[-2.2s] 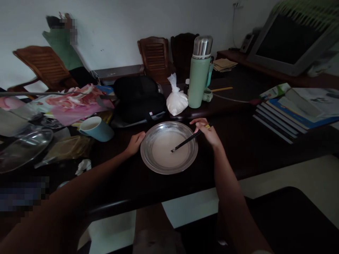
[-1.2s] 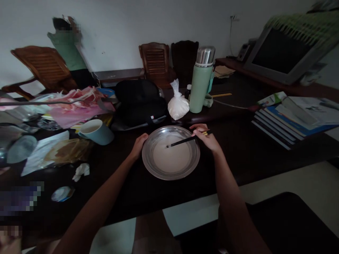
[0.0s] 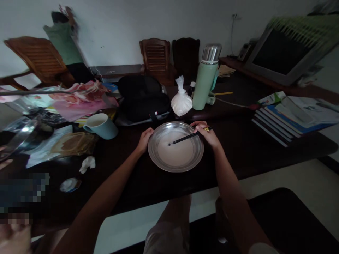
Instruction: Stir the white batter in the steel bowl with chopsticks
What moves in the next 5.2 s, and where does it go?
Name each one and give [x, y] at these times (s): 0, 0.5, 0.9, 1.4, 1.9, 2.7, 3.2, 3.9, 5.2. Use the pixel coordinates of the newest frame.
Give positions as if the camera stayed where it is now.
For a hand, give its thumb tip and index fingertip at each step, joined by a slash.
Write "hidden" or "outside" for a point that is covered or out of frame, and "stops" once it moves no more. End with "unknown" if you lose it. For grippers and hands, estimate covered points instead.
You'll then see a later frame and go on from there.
black chopsticks with gold ends: [190, 136] [194, 137] [197, 136] [196, 140] [191, 141] [193, 136] [197, 133] [194, 137] [199, 133]
right hand: [197, 126]/[194, 133] [201, 124]/[198, 133] [201, 123]/[199, 133] [201, 124]/[199, 135] [197, 128]/[195, 136] [199, 125]/[197, 132] [203, 123]/[202, 131] [201, 125]/[205, 126] [209, 121]/[206, 129]

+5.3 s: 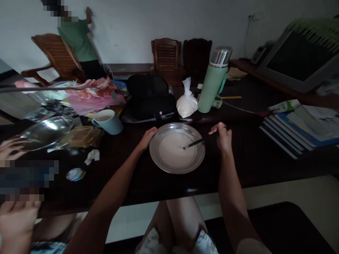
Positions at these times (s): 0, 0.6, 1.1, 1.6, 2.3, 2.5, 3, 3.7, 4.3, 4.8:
black chopsticks with gold ends: [206, 139] [194, 138] [198, 135] [203, 138] [196, 136] [197, 142] [194, 138] [194, 140] [201, 138] [198, 141]
right hand: [217, 123]/[213, 132] [203, 129]/[201, 135] [207, 126]/[205, 133] [211, 124]/[207, 134] [205, 126]/[202, 134] [205, 128]/[202, 137] [202, 129]/[200, 136] [202, 129]/[200, 136] [208, 126]/[204, 135] [204, 128]/[202, 136]

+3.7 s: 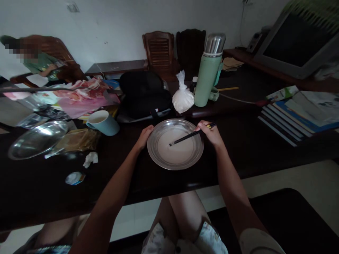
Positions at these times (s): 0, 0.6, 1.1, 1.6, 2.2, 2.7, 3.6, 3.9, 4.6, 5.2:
black chopsticks with gold ends: [192, 135] [199, 133] [196, 136] [192, 134] [199, 132] [196, 137] [191, 135] [194, 136] [199, 134] [190, 135]
right hand: [199, 123]/[197, 131] [205, 120]/[202, 129] [201, 122]/[200, 131] [198, 125]/[197, 131] [205, 119]/[203, 129] [200, 123]/[199, 132] [198, 124]/[197, 131] [199, 123]/[198, 131] [204, 120]/[202, 130] [197, 124]/[196, 131]

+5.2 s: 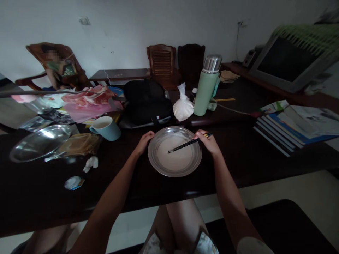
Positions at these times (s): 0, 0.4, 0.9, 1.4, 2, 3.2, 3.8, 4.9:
black chopsticks with gold ends: [190, 143] [191, 142] [197, 140] [193, 144] [196, 140] [196, 143] [188, 142] [197, 146]
right hand: [197, 132]/[196, 139] [199, 131]/[197, 139] [205, 127]/[201, 136] [200, 130]/[198, 139] [203, 128]/[201, 137] [202, 129]/[200, 138] [195, 132]/[194, 139] [204, 128]/[203, 138]

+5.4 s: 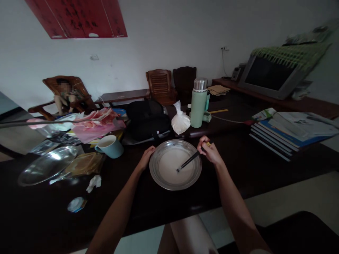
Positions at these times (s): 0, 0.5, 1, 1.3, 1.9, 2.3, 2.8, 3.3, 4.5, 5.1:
black chopsticks with gold ends: [194, 156] [191, 156] [190, 154] [193, 157] [196, 153] [197, 153] [194, 157] [190, 154] [197, 151] [187, 158]
left hand: [155, 149]/[155, 153] [155, 150]/[155, 154] [155, 150]/[155, 154] [156, 149]/[155, 154] [155, 149]/[155, 154] [156, 149]/[155, 154] [156, 149]/[155, 154] [156, 149]/[155, 154] [156, 149]/[156, 153] [142, 148]/[139, 147]
right hand: [202, 142]/[201, 144] [197, 143]/[197, 149] [196, 143]/[196, 149] [197, 143]/[197, 151] [200, 140]/[199, 149] [200, 140]/[200, 148] [198, 143]/[198, 151] [196, 144]/[195, 150] [201, 139]/[201, 147] [196, 143]/[201, 155]

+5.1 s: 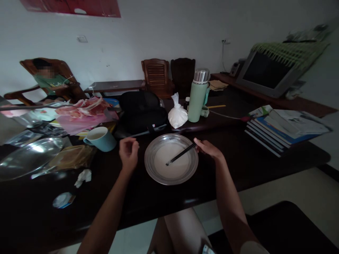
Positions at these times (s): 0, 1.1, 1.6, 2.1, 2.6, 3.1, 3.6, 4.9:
black chopsticks with gold ends: [183, 152] [180, 153] [180, 153] [180, 153] [177, 150] [184, 146] [192, 144] [186, 152]

